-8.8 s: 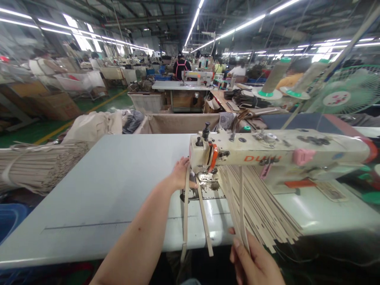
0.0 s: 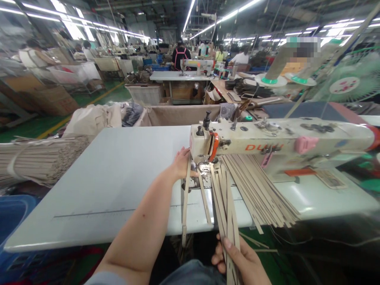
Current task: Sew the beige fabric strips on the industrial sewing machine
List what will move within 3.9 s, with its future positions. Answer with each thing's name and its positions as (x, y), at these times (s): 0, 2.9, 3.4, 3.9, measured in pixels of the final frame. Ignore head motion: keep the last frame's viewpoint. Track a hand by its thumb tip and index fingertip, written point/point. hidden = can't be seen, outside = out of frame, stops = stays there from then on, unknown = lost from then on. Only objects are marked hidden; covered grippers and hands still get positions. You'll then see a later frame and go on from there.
bunch of beige fabric strips: (227, 216) (221, 208) (223, 209) (226, 214)
chain of stitched beige strips: (186, 199) (178, 195) (182, 196) (186, 196)
beige fabric strip: hidden (206, 207) (207, 209) (204, 197)
left hand: (195, 175)/(195, 152) (197, 154)/(199, 150) unknown
right hand: (222, 234)/(217, 237) (207, 218)/(211, 225) (209, 217)/(211, 230) (220, 228)/(216, 235)

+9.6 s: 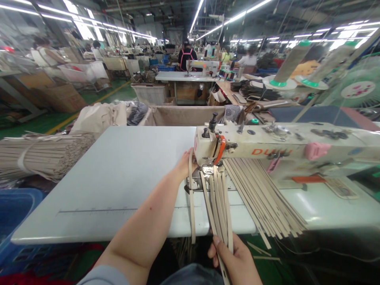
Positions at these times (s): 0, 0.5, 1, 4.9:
right hand: (213, 232)/(211, 240) (210, 226)/(210, 239) (211, 225)/(210, 239) (219, 229)/(214, 237)

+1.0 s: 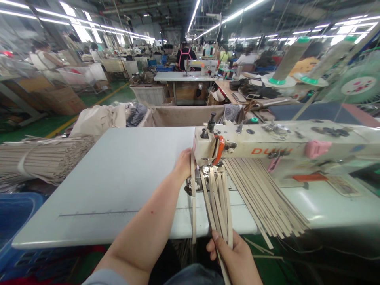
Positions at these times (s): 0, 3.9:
right hand: (212, 226)/(211, 240) (220, 231)/(215, 238)

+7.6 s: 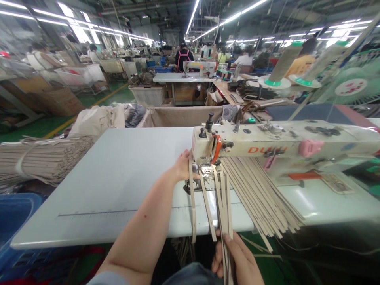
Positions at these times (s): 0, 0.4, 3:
beige fabric strip: (208, 206) (205, 192) hidden
right hand: (223, 228)/(214, 235) (221, 237)/(215, 237) (211, 228)/(212, 235)

